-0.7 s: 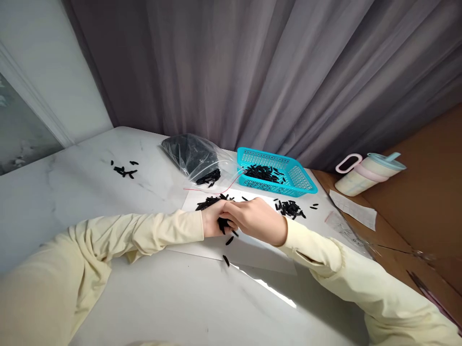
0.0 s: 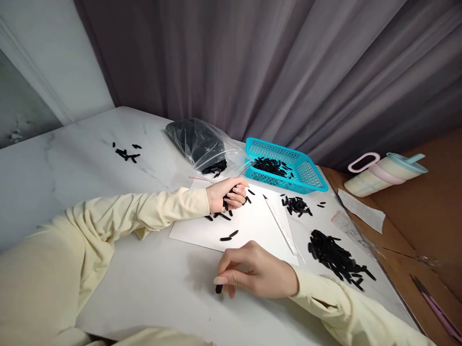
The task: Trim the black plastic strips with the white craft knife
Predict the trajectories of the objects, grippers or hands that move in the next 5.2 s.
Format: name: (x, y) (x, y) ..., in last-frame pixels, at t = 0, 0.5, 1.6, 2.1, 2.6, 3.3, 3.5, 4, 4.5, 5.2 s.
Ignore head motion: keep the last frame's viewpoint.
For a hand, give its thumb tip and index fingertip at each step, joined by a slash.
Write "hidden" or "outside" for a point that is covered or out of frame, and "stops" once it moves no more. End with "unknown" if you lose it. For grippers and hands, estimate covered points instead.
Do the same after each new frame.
black plastic strip: (219, 287) (218, 270) (256, 229) (255, 232) stops
left hand: (249, 185)/(236, 185) (248, 180)/(236, 180) (246, 234)/(249, 235) (245, 234)/(256, 233) (246, 235)/(254, 237) (247, 231)/(255, 229) (248, 230)/(255, 228) (247, 232)/(254, 228) stops
right hand: (215, 288)/(222, 291) (220, 255)/(227, 259) (261, 231)/(259, 229) (263, 230)/(262, 231) (263, 233)/(263, 232) (263, 232)/(262, 233) (262, 230)/(262, 234) (261, 228)/(262, 235) (261, 228)/(262, 238) (262, 228)/(262, 239)

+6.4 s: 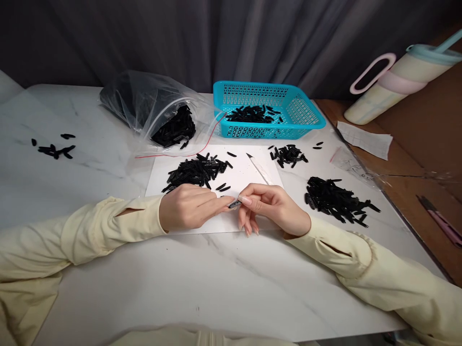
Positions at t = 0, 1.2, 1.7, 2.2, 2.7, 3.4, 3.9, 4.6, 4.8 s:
left hand: (227, 207)/(232, 202) (227, 208)/(225, 206) (225, 209)/(228, 208) (228, 212)/(230, 206) (227, 214)/(220, 214) (232, 203)/(218, 208) (227, 200)/(227, 202) (227, 204)/(232, 200) (228, 204)/(232, 197)
right hand: (241, 197)/(243, 207) (238, 197)/(246, 217) (237, 198)/(247, 217) (241, 198)/(246, 217) (233, 206)/(238, 215) (234, 210)/(236, 212) (233, 210)/(233, 203) (238, 211)/(241, 200) (240, 213)/(243, 201)

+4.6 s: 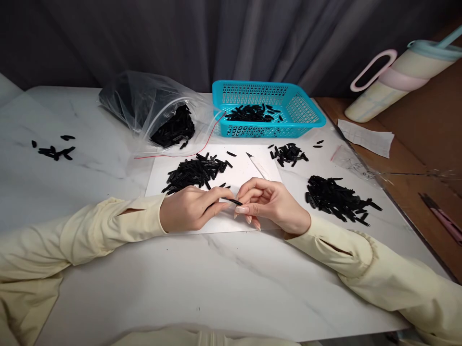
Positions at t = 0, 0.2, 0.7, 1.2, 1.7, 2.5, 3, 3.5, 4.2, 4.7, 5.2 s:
black plastic strip: hidden hidden hidden hidden (238, 200) (236, 211) stops
left hand: (227, 204)/(232, 199) (228, 204)/(232, 197) (227, 197)/(233, 175) (218, 199)/(233, 166) (230, 203)/(234, 196) (228, 213)/(233, 212) (227, 214)/(234, 212) (227, 215)/(234, 215) (227, 216)/(234, 213) stops
right hand: (238, 210)/(241, 199) (240, 212)/(243, 200) (272, 105)/(262, 101) (222, 194)/(230, 198) (243, 191)/(245, 212) (242, 202)/(243, 229) (243, 206)/(245, 233) (245, 208)/(243, 233) (245, 209)/(242, 230) stops

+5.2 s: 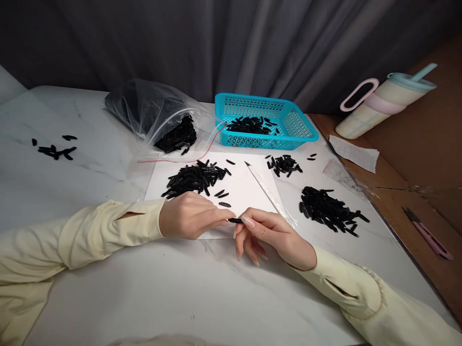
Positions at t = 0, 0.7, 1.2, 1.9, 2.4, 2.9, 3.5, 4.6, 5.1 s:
black plastic strip: (235, 220) (235, 213) (238, 214) (240, 215) (270, 120) hidden hidden hidden hidden
left hand: (226, 223)/(234, 218) (227, 217)/(235, 211) (226, 217)/(236, 211) (226, 216)/(236, 210) (227, 209)/(235, 193) (221, 212)/(236, 184) (227, 213)/(233, 204) (226, 213)/(233, 212) (226, 214)/(228, 214)
right hand: (244, 218)/(240, 236) (244, 216)/(241, 223) (244, 220)/(237, 220) (245, 222)/(239, 219) (272, 124)/(270, 116) (227, 209)/(209, 208) (243, 207)/(244, 211) (242, 212)/(239, 210) (241, 211)/(239, 216)

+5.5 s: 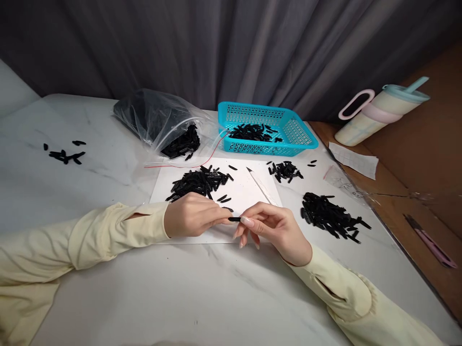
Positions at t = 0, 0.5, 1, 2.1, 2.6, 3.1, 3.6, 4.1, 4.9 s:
handful of black plastic strips: hidden hidden hidden hidden hidden (205, 198) (192, 198) (195, 199) (210, 213)
black plastic strip: hidden hidden hidden hidden hidden hidden hidden (197, 222) (234, 212)
left hand: (228, 220)/(230, 220) (229, 224)/(231, 223) (229, 225)/(229, 225) (228, 224)/(231, 227) (227, 226)/(228, 229) (221, 173)/(222, 196) (211, 166)/(206, 176) (211, 169)/(199, 180) (240, 206)/(229, 212)
right hand: (243, 218)/(244, 225) (244, 219)/(247, 228) (244, 218)/(247, 231) (243, 218)/(246, 230) (242, 216)/(247, 232) (270, 133)/(267, 145) (197, 222)/(213, 232) (193, 224)/(208, 243) (233, 217)/(238, 234)

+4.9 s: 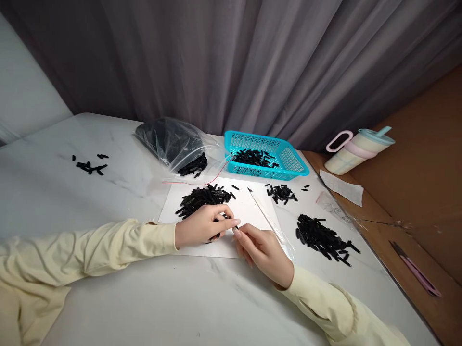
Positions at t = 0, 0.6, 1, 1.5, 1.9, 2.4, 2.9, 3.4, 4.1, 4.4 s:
handful of black plastic strips: (216, 227) (202, 207) (205, 207) (211, 206) (206, 210) (215, 228) hidden hidden hidden hidden
black plastic strip: (237, 227) (235, 225) (215, 233) (212, 226) (221, 234) (238, 241) stops
left hand: (243, 222)/(232, 227) (219, 196)/(211, 202) (222, 195)/(214, 200) (221, 192)/(225, 194) (221, 197)/(215, 204) (236, 233)/(230, 241) (229, 239)/(236, 246) (228, 239)/(236, 249) (231, 234)/(231, 250) (231, 235)/(231, 251)
right hand: (236, 231)/(239, 249) (236, 233)/(238, 246) (217, 242)/(208, 248) (213, 233)/(208, 242) (226, 242)/(220, 247) (246, 246)/(243, 253) (245, 244)/(244, 254) (247, 241)/(249, 261) (245, 246)/(241, 249) (245, 247)/(240, 251)

